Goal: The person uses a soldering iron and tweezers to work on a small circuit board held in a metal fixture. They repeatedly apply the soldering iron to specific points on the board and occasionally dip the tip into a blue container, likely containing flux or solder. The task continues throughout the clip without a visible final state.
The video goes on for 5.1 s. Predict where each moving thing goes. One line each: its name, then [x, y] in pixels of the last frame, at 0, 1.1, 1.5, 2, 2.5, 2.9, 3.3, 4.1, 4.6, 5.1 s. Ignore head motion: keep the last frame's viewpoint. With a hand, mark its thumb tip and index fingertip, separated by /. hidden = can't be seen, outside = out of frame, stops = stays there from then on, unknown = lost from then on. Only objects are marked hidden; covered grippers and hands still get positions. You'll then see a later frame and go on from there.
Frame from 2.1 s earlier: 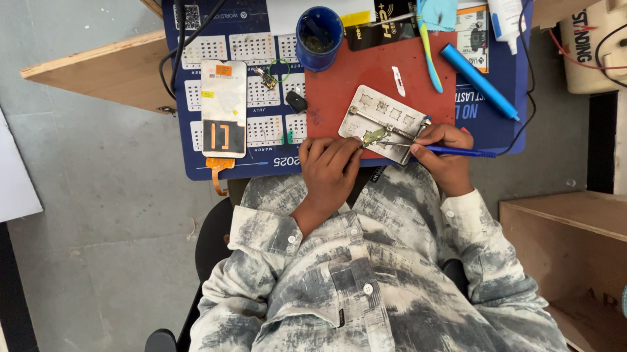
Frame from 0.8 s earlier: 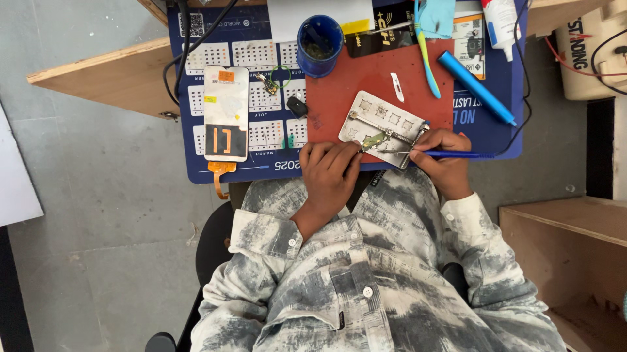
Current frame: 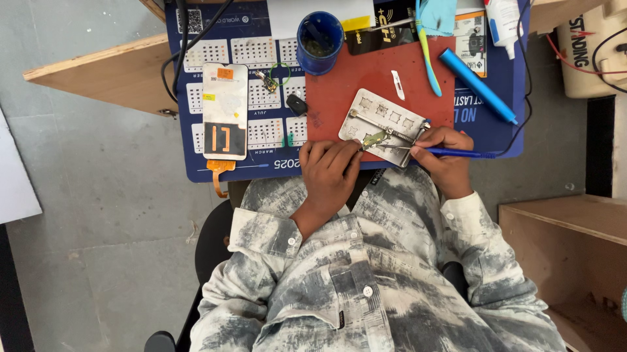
small silver scalpel blade: [398, 84] [398, 84] [406, 83] [357, 145] [361, 145] stops
left hand: [360, 152]/[357, 144] [381, 113]/[393, 100] [399, 77]/[402, 66] [355, 141]/[355, 133] [358, 147]/[357, 145] stops

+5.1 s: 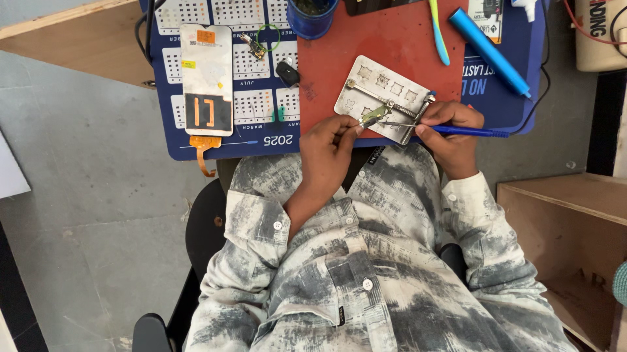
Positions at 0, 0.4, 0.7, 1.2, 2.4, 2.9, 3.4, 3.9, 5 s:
small silver scalpel blade: [362, 123] [364, 125] [369, 129] [359, 126] [357, 123] [362, 124] [365, 124] [366, 122] [404, 34]
left hand: [357, 126]/[355, 124] [357, 127]/[354, 124] [360, 131]/[357, 127] [352, 130]/[351, 127] [352, 125]/[349, 122] [356, 126]/[352, 124] [358, 127]/[354, 123] [358, 126]/[354, 124] [401, 36]/[397, 11]

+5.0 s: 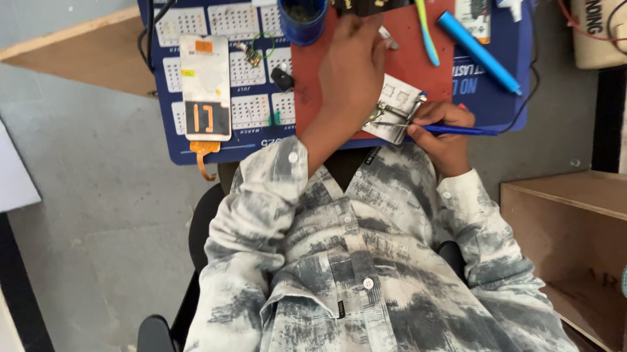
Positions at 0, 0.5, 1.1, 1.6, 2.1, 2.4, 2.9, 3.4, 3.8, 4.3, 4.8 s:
small green circuit board: [376, 114] [376, 114] [376, 114] [376, 114] [367, 122] [358, 129] [359, 125] [359, 124] [362, 131] [365, 135] [365, 140]
blue and green toothbrush: [423, 19] [382, 73] [332, 139] [337, 143] [334, 152] [327, 148] [324, 153] [331, 149] [331, 154] [355, 72] outside
left hand: [386, 40]/[381, 16] [436, 3]/[424, 1] [324, 156]/[315, 146] [330, 158]/[322, 150] [320, 167]/[318, 159] [313, 166]/[308, 158] [310, 169]/[308, 161] [316, 166]/[316, 158] [318, 168]/[321, 160] [336, 101]/[332, 85] [383, 81]/[371, 58]

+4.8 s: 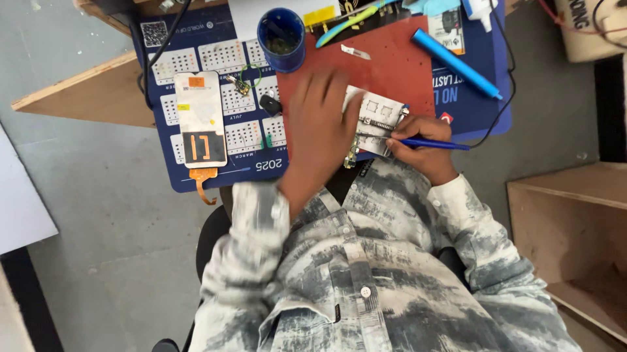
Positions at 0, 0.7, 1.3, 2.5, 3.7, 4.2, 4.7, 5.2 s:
small green circuit board: [353, 152] [344, 136] [345, 126] stops
left hand: [359, 97]/[345, 78] [333, 155]/[329, 142] [329, 141]/[327, 126] [325, 141]/[322, 127] [324, 138]/[324, 126] stops

